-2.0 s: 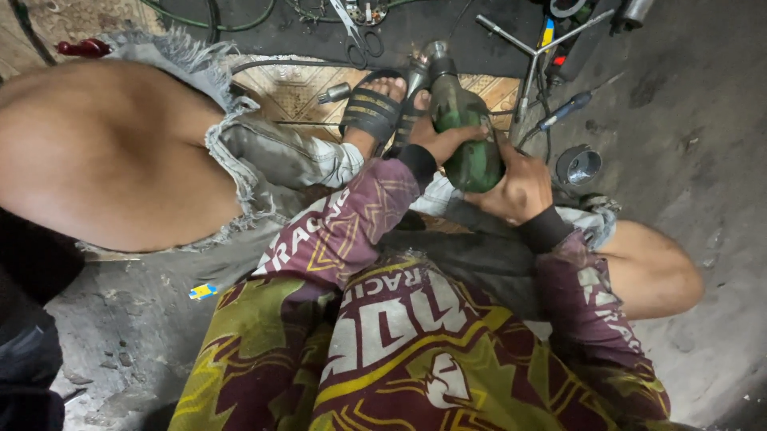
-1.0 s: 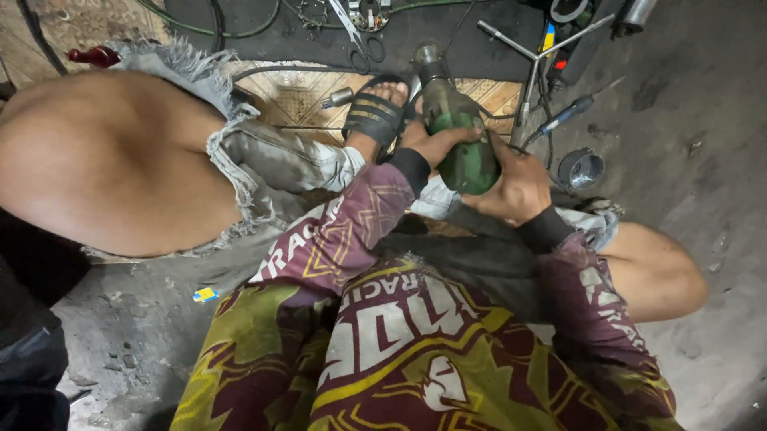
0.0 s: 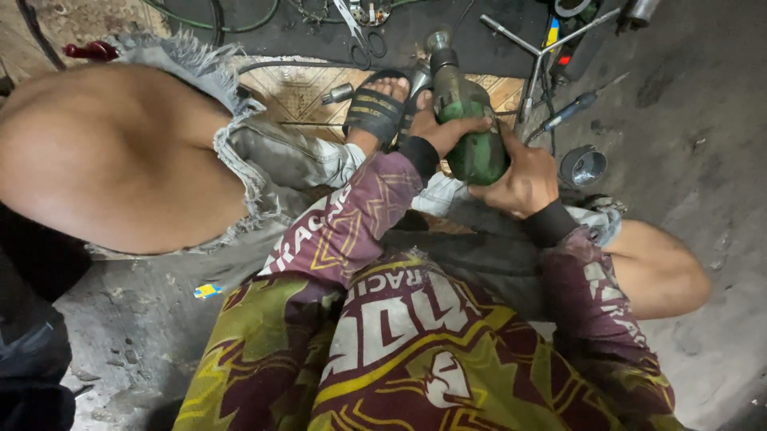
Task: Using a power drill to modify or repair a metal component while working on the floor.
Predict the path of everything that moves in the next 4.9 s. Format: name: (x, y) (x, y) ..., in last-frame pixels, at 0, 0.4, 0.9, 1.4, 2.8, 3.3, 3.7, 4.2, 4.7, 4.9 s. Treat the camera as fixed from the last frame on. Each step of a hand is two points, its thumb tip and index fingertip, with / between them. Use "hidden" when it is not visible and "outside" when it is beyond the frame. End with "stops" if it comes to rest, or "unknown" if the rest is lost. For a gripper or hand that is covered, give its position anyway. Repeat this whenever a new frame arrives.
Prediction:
left hand: (501, 117)/(440, 93) (494, 124)/(444, 100) (494, 122)/(458, 106) (503, 120)/(462, 108) (496, 132)/(463, 118) (491, 127)/(458, 113) (494, 123)/(454, 113) (498, 124)/(457, 113) (510, 119)/(461, 103) (501, 126)/(457, 114)

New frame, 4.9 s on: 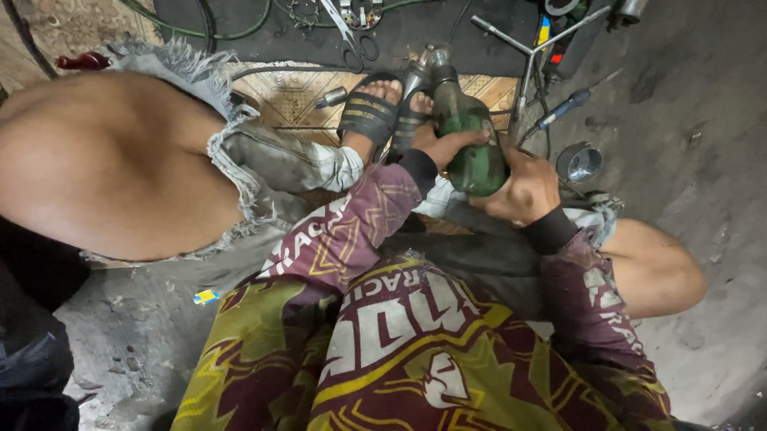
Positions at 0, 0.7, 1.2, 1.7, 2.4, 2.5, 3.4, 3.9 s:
green power drill: (464, 129) (457, 126) (466, 124) (463, 126) (532, 95) (551, 93) (703, 94) (645, 97)
metal motor armature: (416, 77) (416, 77) (416, 77) (416, 77) (416, 77) (416, 77) (436, 51) (422, 45)
left hand: (492, 132)/(449, 121) (491, 131)/(454, 122) (496, 124)/(453, 113) (491, 133)/(450, 119) (552, 125)/(517, 84) (573, 125)/(545, 74) (440, 76)/(416, 52) (424, 69)/(399, 50)
right hand: (475, 195)/(499, 141) (465, 194)/(494, 137) (469, 193)/(500, 137) (468, 193)/(501, 137) (494, 187)/(562, 97) (519, 175)/(583, 98) (627, 165)/(735, 91) (597, 168)/(688, 94)

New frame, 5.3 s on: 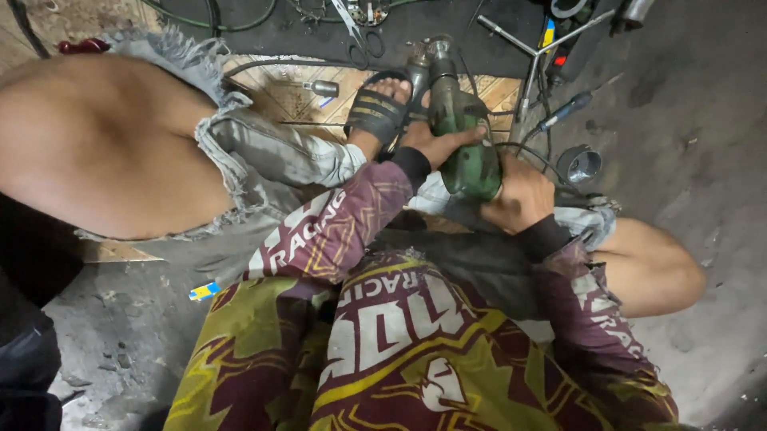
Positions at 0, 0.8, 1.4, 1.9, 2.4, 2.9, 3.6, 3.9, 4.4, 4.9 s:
green power drill: (461, 132) (458, 129) (453, 127) (452, 127) (451, 125) (450, 127) (463, 125) (466, 127) (448, 127) (446, 124)
left hand: (486, 128)/(445, 121) (487, 122)/(449, 114) (483, 119)/(436, 117) (472, 125)/(438, 123) (471, 118)/(439, 118) (472, 115)/(437, 118) (492, 116)/(448, 105) (483, 124)/(443, 115) (469, 126)/(436, 124) (467, 119)/(440, 120)
right hand: (479, 202)/(497, 164) (473, 201)/(500, 148) (478, 199)/(496, 150) (471, 195)/(492, 164) (474, 190)/(493, 157) (472, 187)/(489, 157) (482, 190)/(500, 169) (479, 194)/(502, 170) (470, 191)/(488, 158) (466, 181)/(483, 158)

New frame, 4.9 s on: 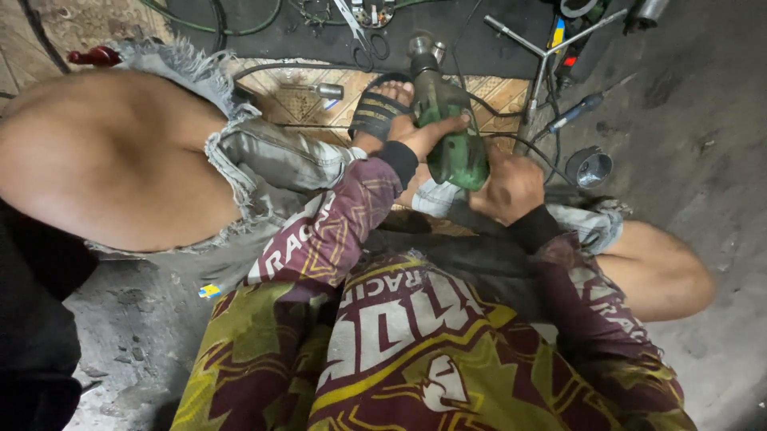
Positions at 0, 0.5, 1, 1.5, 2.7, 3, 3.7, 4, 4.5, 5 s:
green power drill: (448, 123) (449, 121) (457, 122) (453, 124) (466, 124) (461, 127) (447, 122) (452, 123) (462, 121) (448, 123)
left hand: (470, 119)/(443, 119) (474, 114)/(443, 113) (484, 119)/(448, 112) (485, 122)/(448, 120) (490, 123)/(448, 108) (488, 126)/(450, 111) (478, 122)/(448, 119) (482, 120)/(449, 120) (489, 118)/(453, 106) (477, 122)/(447, 117)
right hand: (469, 182)/(487, 158) (467, 184)/(491, 161) (476, 182)/(494, 161) (472, 183)/(495, 167) (483, 192)/(504, 144) (475, 199)/(506, 175) (473, 181)/(488, 161) (473, 180)/(493, 156) (480, 181)/(497, 151) (472, 179)/(487, 161)

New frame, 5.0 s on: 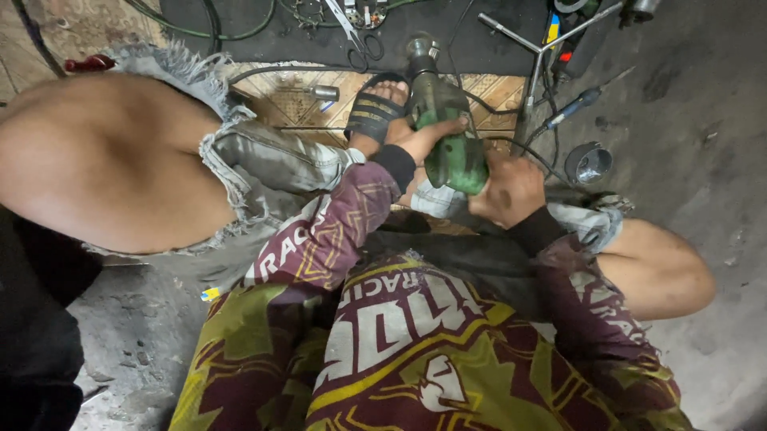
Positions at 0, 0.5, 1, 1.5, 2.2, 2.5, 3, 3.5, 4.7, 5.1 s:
green power drill: (446, 126) (443, 122) (445, 124) (461, 128) (463, 125) (464, 131) (463, 130) (463, 132) (462, 121) (454, 124)
left hand: (474, 124)/(445, 121) (467, 114)/(443, 119) (474, 116)/(445, 119) (486, 126)/(434, 101) (484, 126)/(435, 101) (488, 125)/(454, 115) (480, 128)/(461, 126) (480, 132)/(459, 132) (495, 119)/(461, 111) (485, 126)/(453, 121)
right hand: (471, 181)/(486, 163) (472, 181)/(478, 145) (473, 182)/(487, 162) (483, 172)/(498, 163) (487, 198)/(499, 150) (484, 183)/(509, 185) (481, 197)/(506, 168) (479, 202)/(503, 152) (473, 193)/(503, 141) (472, 199)/(493, 157)

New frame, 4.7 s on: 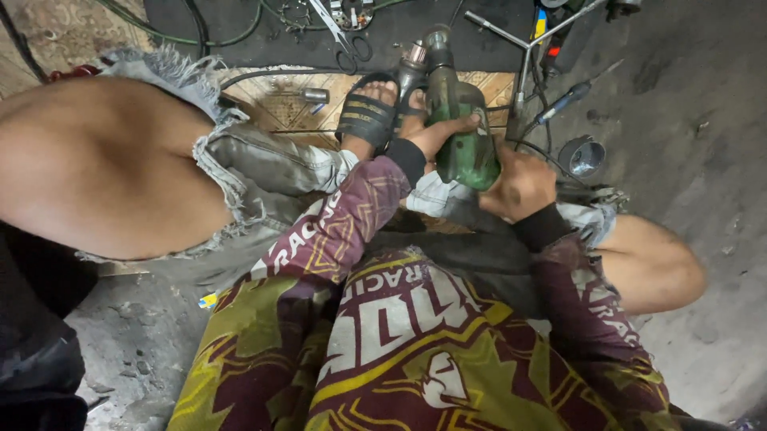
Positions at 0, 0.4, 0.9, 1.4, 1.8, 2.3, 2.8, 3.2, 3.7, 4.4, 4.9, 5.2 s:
green power drill: (459, 121) (451, 125) (442, 123) (524, 103) (604, 106) (709, 116) (672, 118) (661, 126) (584, 132) (490, 148) (471, 144) (470, 150)
metal motor armature: (410, 73) (410, 73) (410, 73) (410, 73) (410, 73) (439, 56) (428, 44) (439, 49) (444, 54) (428, 91) stops
left hand: (492, 119)/(457, 111) (482, 125)/(449, 122) (470, 121)/(438, 124) (560, 131)/(510, 92) (517, 71)/(508, 78) (437, 75)/(412, 51) (424, 74)/(407, 44) (441, 70)/(418, 39) (445, 77)/(430, 58) (522, 135)/(487, 129) (501, 150)/(455, 129) (497, 154)/(472, 142)
right hand: (472, 193)/(499, 141) (470, 199)/(490, 156) (475, 188)/(481, 141) (494, 181)/(562, 110) (556, 166)/(637, 111) (628, 163)/(744, 115) (610, 179)/(714, 122) (600, 177)/(713, 126) (560, 202)/(625, 130) (491, 214)/(523, 143) (494, 219)/(505, 186) (495, 213)/(507, 196)

